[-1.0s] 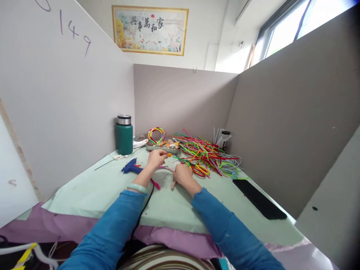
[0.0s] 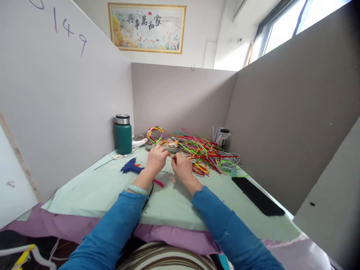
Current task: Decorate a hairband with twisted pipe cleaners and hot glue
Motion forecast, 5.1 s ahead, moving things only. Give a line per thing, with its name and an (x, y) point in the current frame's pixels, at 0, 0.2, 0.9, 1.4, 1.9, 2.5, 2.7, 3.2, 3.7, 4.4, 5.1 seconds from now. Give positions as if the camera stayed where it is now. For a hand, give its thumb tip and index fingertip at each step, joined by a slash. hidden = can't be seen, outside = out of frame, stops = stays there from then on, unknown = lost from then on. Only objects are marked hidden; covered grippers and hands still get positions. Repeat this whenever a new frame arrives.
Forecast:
multicolored wrapped hairband: (168, 154) (167, 155) (168, 155) (169, 149) (170, 150) (170, 151) (170, 151) (171, 149) (172, 147) (169, 145) (168, 147)
left hand: (167, 154)/(169, 156) (167, 155)/(170, 153) (168, 156)/(171, 157) (164, 154)/(160, 145) (167, 152)/(166, 154) (167, 153)/(169, 153) (167, 152)/(168, 153) (164, 150)/(165, 154) (164, 153)/(165, 155) (160, 150)/(161, 151) (159, 151)/(159, 153)
right hand: (174, 159)/(175, 160) (174, 159)/(175, 160) (173, 159)/(174, 160) (181, 154)/(181, 155) (180, 154)/(180, 151) (179, 156)/(178, 157) (179, 155)/(178, 155) (182, 154)/(181, 158) (183, 153)/(180, 156) (182, 155)/(180, 156) (180, 154)/(178, 159)

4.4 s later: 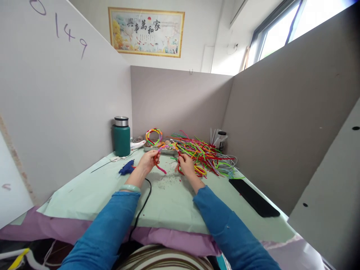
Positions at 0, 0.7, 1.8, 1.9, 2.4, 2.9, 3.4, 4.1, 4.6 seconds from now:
right hand: (180, 157)/(178, 158) (178, 156)/(176, 161) (177, 158)/(175, 163) (177, 158)/(175, 164) (180, 158)/(179, 164) (221, 152)/(215, 152) (213, 163)/(213, 164) (219, 160)/(218, 158) (228, 157)/(231, 153)

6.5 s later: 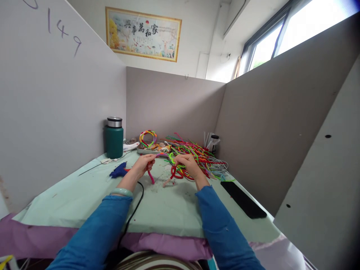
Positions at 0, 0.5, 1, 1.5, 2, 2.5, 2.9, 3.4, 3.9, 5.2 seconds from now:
multicolored wrapped hairband: (163, 155) (165, 156) (160, 165) (163, 169) stops
lime green pipe cleaner: (172, 158) (182, 152) (180, 156) (163, 164) (160, 152) (159, 154) (167, 161) (169, 162) (169, 161) (161, 154)
left hand: (157, 156)/(156, 158) (156, 155)/(155, 158) (151, 164)/(150, 163) (163, 163)/(161, 167) (159, 158)/(155, 160) (159, 158)/(156, 160) (164, 164)/(162, 167) (167, 167)/(167, 171) (166, 168)/(165, 171) (158, 161)/(157, 163)
right hand: (178, 159)/(177, 167) (186, 151)/(182, 152) (182, 156)/(179, 153) (161, 170)/(156, 172) (157, 174)/(153, 174) (158, 172)/(156, 170) (165, 161)/(165, 168) (170, 158)/(170, 166) (172, 158)/(171, 164) (181, 163)/(183, 160)

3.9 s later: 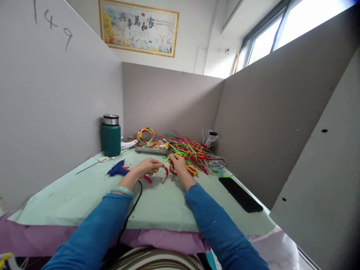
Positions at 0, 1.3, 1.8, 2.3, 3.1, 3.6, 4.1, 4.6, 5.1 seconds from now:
lime green pipe cleaner: (167, 158) (159, 152) (161, 151) (162, 152) (162, 157) (156, 159) (161, 161) (163, 162) (165, 163)
red-handled scissors: (176, 168) (176, 168) (175, 167) (169, 168) (167, 168) (175, 168) hidden hidden hidden
left hand: (164, 165)/(163, 168) (157, 159)/(155, 160) (156, 157)/(156, 158) (158, 158)/(156, 160) (159, 160)/(156, 163) (159, 160)/(157, 159) (162, 162)/(160, 163) (163, 162)/(161, 164) (165, 164)/(164, 167)
right hand: (170, 155)/(170, 161) (179, 160)/(181, 157) (173, 159)/(174, 155) (162, 168)/(162, 162) (159, 166)/(160, 169) (182, 166)/(183, 164) (166, 161)/(163, 161) (166, 160)/(165, 162) (167, 159)/(166, 160)

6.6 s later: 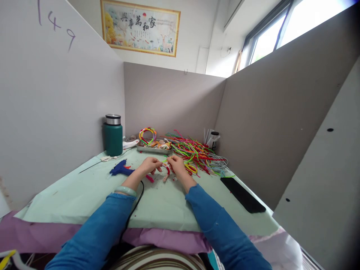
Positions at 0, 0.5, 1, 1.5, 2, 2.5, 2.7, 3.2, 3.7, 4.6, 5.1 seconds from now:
left hand: (165, 163)/(161, 167) (166, 162)/(164, 166) (166, 163)/(165, 167) (165, 162)/(162, 165) (166, 163)/(163, 165) (165, 164)/(163, 167) (165, 164)/(163, 167) (165, 163)/(163, 165) (166, 163)/(161, 166) (165, 160)/(165, 160) (165, 160)/(163, 163)

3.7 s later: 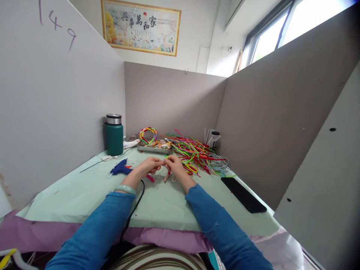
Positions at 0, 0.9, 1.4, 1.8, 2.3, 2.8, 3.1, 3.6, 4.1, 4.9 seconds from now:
left hand: (166, 162)/(162, 166) (166, 160)/(166, 159) (165, 160)/(164, 162) (165, 160)/(163, 162) (165, 160)/(163, 161) (166, 161)/(162, 162) (165, 162)/(162, 162) (166, 162)/(163, 165) stops

